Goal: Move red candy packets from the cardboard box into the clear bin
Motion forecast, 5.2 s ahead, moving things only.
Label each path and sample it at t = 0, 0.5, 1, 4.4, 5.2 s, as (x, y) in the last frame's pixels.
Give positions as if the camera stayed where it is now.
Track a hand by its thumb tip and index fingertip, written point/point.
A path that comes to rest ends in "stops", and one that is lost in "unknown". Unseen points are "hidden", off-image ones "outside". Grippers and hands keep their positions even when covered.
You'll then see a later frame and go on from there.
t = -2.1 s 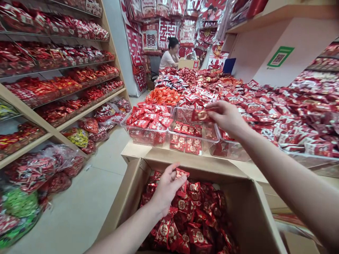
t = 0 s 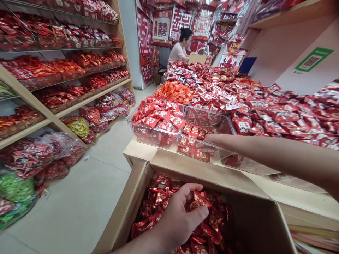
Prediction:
red candy packet: (199, 201) (200, 202) (198, 200) (201, 181) (212, 192)
left hand: (212, 209)/(205, 188) (209, 211)/(204, 189) (207, 206)/(200, 180) (198, 187)/(204, 184) (204, 196)/(211, 198)

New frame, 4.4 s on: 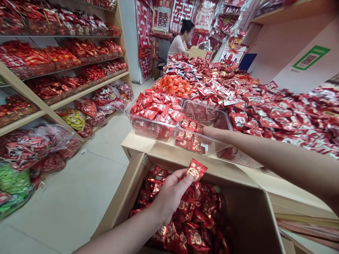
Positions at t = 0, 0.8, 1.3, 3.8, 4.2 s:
red candy packet: (196, 171) (206, 181) (217, 168) hidden hidden
red candy packet: hidden hidden hidden (199, 188) (203, 175)
left hand: (193, 176)/(199, 174) (199, 184)/(205, 186) (200, 184)/(202, 177) (201, 189)/(202, 178) (211, 184)/(191, 146)
right hand: (196, 141)/(198, 142) (212, 180)/(210, 183) (228, 167)/(223, 170) unknown

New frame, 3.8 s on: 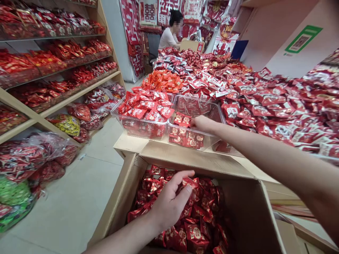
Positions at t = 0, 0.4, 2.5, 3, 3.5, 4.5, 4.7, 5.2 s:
red candy packet: (190, 186) (192, 173) (199, 190) hidden hidden hidden hidden hidden
left hand: (192, 187)/(194, 174) (199, 181)/(179, 144) unknown

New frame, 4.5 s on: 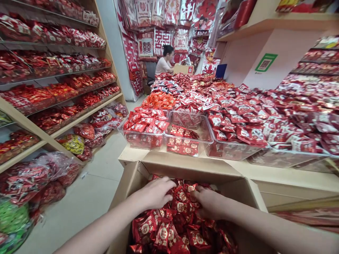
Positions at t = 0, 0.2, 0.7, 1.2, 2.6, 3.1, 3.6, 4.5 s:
red candy packet: hidden hidden hidden (211, 174) (188, 129) (189, 129) (189, 129) hidden
red candy packet: hidden hidden hidden (189, 167) (179, 166) (180, 166) (179, 166) (173, 158)
left hand: (172, 196)/(177, 187) (182, 208)/(188, 188) (181, 195)/(181, 188) (193, 177)/(199, 171) (191, 169)/(187, 167) (192, 170)/(187, 169) (191, 171)/(188, 167) (186, 164)/(192, 164)
right hand: (201, 214)/(192, 196) (201, 217)/(187, 189) (198, 194)/(193, 191) (207, 179)/(201, 175) (193, 137)/(194, 136) unknown

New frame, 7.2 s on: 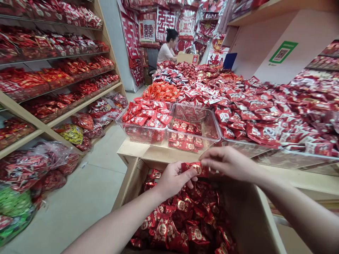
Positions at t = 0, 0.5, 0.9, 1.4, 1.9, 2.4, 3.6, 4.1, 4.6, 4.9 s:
red candy packet: (193, 169) (195, 170) (195, 171) (196, 171) (195, 171) (191, 162) (180, 129) hidden hidden hidden
red candy packet: (208, 170) (174, 126) (175, 127) (174, 127) (175, 124) (176, 122) hidden hidden hidden hidden
left hand: (196, 169)/(195, 172) (195, 172)/(196, 174) (197, 172)/(199, 171) (197, 172)/(198, 170) (196, 173)/(196, 170) (189, 162)/(192, 164) (193, 173)/(198, 173) (193, 194)/(196, 190) (185, 229)/(187, 207) (187, 231)/(185, 217)
right hand: (205, 156)/(203, 159) (176, 139)/(177, 133) (173, 139)/(177, 134) (174, 136)/(178, 134) (178, 121)/(178, 122) (175, 121)/(174, 120) (179, 142)/(180, 142) (183, 129)/(185, 129) (198, 234)/(192, 201) (199, 218)/(193, 218)

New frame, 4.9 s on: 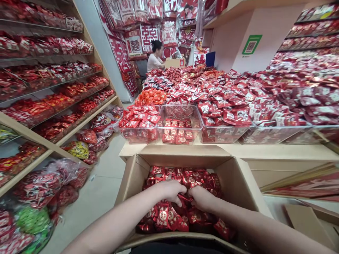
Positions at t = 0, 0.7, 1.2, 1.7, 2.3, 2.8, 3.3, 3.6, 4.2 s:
red candy packet: hidden (189, 166) (190, 162) (193, 175) (183, 124) hidden hidden hidden hidden
bunch of red candy packets: hidden (182, 174) (187, 190) (180, 196) (178, 181) (178, 181) (178, 181) (178, 175) (183, 161)
left hand: (184, 211)/(182, 201) (179, 170)/(181, 161) (190, 175)/(192, 173) (189, 183)/(186, 188) (182, 169)/(182, 172) (184, 173)/(186, 175) (184, 172)/(185, 175) (178, 163)/(179, 167) (174, 152)/(176, 154)
right hand: (195, 201)/(191, 202) (195, 177)/(196, 179) (196, 169)/(197, 163) (192, 173)/(194, 173) (186, 129)/(182, 128) (182, 136)/(183, 134) (188, 141)/(187, 139) (179, 123)/(182, 124) (192, 163)/(196, 165)

